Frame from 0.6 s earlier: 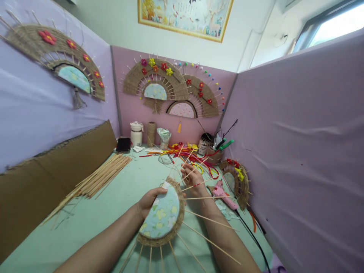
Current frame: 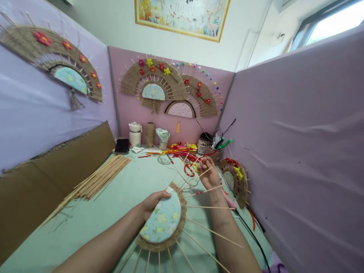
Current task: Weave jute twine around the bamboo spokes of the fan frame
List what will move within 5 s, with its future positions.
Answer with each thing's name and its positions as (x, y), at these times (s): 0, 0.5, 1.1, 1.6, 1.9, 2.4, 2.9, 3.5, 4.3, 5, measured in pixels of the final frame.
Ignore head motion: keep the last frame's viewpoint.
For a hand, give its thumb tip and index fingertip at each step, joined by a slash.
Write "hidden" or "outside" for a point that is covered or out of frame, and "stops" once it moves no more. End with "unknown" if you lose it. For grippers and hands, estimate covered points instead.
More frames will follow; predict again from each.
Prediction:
semicircular fan frame with bamboo spokes: (166, 218) (167, 221) (167, 218) (166, 215) (166, 216) (166, 218) (168, 220) (170, 222) (164, 208) (150, 188)
strand of jute twine: (192, 178) (191, 176) (184, 179) (187, 180) (185, 181) (184, 181) (186, 174) (190, 172) (186, 173) (185, 172)
left hand: (170, 195)/(184, 202) (171, 198)/(184, 202) (170, 186)/(182, 188) (170, 184)/(184, 189) (170, 184)/(185, 189) (171, 184)/(186, 192) (174, 190)/(180, 185) (178, 194)/(181, 190) (167, 181)/(169, 177) (145, 166)/(142, 160)
right hand: (206, 160)/(209, 158) (198, 162)/(201, 158) (166, 184)/(162, 182) (170, 182)/(170, 172) (172, 182)/(168, 177) (170, 183)/(171, 183) (189, 166)/(190, 167) (198, 163)/(202, 160) (195, 164)/(195, 167) (195, 165)/(196, 168)

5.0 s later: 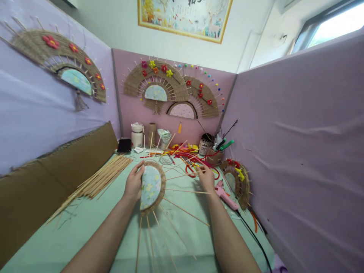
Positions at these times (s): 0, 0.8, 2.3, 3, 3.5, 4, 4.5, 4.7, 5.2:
semicircular fan frame with bamboo spokes: (152, 188) (168, 209) (163, 210) (164, 212) (166, 214) (162, 208) (166, 207) (166, 209) (162, 206)
strand of jute twine: (187, 173) (182, 176) (182, 174) (186, 171) (188, 172) (183, 174) (178, 182) (179, 183) (177, 180)
left hand: (147, 166)/(145, 160) (172, 181)/(172, 175) (166, 179)/(167, 179) (170, 181)/(169, 182) (171, 182)/(171, 183) (165, 177)/(165, 177) (161, 176)/(164, 172) (165, 178)/(168, 176) (164, 179)/(167, 172)
right hand: (197, 165)/(197, 169) (173, 179)/(172, 173) (190, 167)/(192, 173) (199, 162)/(199, 161) (200, 162)/(200, 161) (195, 168)/(198, 170) (171, 185)/(169, 184) (170, 187)/(168, 186) (175, 183)/(177, 184)

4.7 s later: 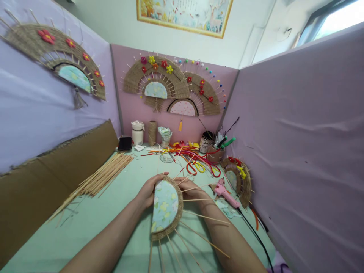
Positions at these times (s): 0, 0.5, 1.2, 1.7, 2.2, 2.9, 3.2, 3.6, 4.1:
semicircular fan frame with bamboo spokes: (167, 206) (163, 203) (160, 203) (158, 205) (157, 188) (160, 192) (162, 192) (163, 193) (166, 192)
strand of jute twine: (180, 180) (177, 178) (190, 172) (194, 175) (182, 176) (178, 177) (178, 179) (181, 180) (183, 180)
left hand: (165, 176)/(169, 174) (165, 177)/(168, 170) (162, 176)/(166, 171) (164, 178)/(167, 173) (151, 167)/(153, 161) (156, 170)/(158, 163) (158, 171)/(159, 165) (159, 173)/(161, 173) (161, 178)/(164, 173)
right hand: (170, 185)/(169, 184) (176, 180)/(178, 182) (199, 161)/(200, 166) (204, 160)/(203, 162) (182, 176)/(185, 179) (179, 173)/(176, 167) (171, 177)/(169, 173) (169, 179)/(167, 176) (172, 175)/(172, 173)

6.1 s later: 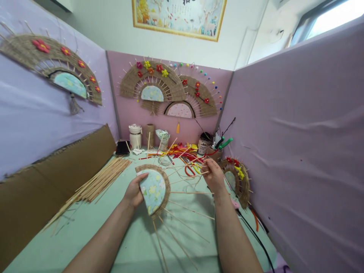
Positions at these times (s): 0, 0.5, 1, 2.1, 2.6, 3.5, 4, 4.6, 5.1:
semicircular fan frame with bamboo spokes: (155, 189) (152, 185) (155, 188) (155, 184) (149, 181) (143, 179) (139, 175) stops
strand of jute twine: (192, 176) (175, 191) (176, 183) (176, 183) (175, 180) (188, 179) (188, 181) (168, 205) (169, 202)
left hand: (150, 176)/(156, 170) (145, 173)/(148, 165) (149, 174)/(154, 168) (155, 180)/(162, 172) (146, 180)/(153, 166) (140, 178)/(148, 162) (137, 174)/(142, 159) (142, 173)/(150, 161) (139, 172)/(144, 160)
right hand: (207, 160)/(205, 162) (175, 201)/(177, 203) (170, 186)/(168, 174) (171, 183)/(168, 184) (171, 184)/(167, 180) (191, 170)/(195, 175) (192, 168)/(194, 172) (163, 205)/(168, 209) (167, 198)/(170, 202)

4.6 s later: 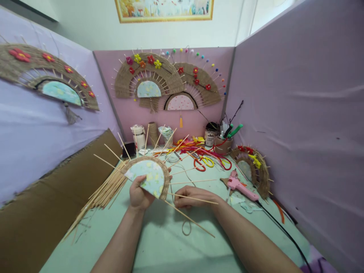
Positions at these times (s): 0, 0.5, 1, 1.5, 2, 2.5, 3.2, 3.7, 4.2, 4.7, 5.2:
semicircular fan frame with bamboo spokes: (148, 177) (147, 174) (145, 174) (144, 174) (145, 174) (144, 174) (141, 173) (145, 172) (159, 161) (157, 167) (152, 168)
strand of jute twine: (180, 205) (181, 201) (193, 179) (196, 181) (182, 192) (192, 182) (185, 181) (169, 198) (179, 191) (180, 201) (184, 195)
left hand: (148, 175)/(155, 161) (145, 174)/(149, 160) (143, 174)/(145, 161) (143, 174)/(144, 160) (143, 174)/(148, 160) (141, 173)/(144, 161) (141, 173)/(139, 161) (145, 172)/(147, 162) (168, 163)/(161, 154) (170, 171)/(162, 159) (165, 167)/(166, 163)
right hand: (174, 206)/(181, 209) (178, 198)/(182, 201) (195, 172)/(196, 172) (202, 163)/(204, 165) (185, 196)/(185, 198) (198, 170)/(196, 169) (187, 188)/(188, 189) (168, 213)/(167, 216) (180, 192)/(177, 196) (183, 190)/(180, 195) (185, 187)/(185, 190)

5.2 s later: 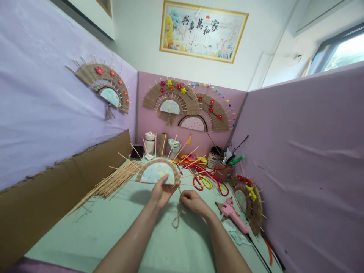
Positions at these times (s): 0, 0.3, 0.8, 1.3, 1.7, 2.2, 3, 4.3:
semicircular fan frame with bamboo spokes: (159, 172) (157, 172) (154, 171) (154, 170) (155, 171) (155, 171) (158, 172) (167, 175)
strand of jute twine: (179, 207) (187, 197) (199, 195) (187, 192) (188, 194) (184, 201) (181, 193) (192, 192)
left hand: (170, 175)/(171, 171) (167, 174)/(169, 169) (167, 173)/(166, 167) (165, 173)/(166, 167) (166, 173)/(168, 168) (167, 173)/(169, 167) (169, 173)/(168, 168) (179, 183)/(181, 179)
right hand: (182, 199)/(181, 202) (197, 188)/(200, 191) (215, 181)/(218, 189) (187, 188)/(189, 193) (186, 190)/(191, 191) (188, 192)/(187, 180) (178, 188)/(176, 193) (190, 182)/(188, 184)

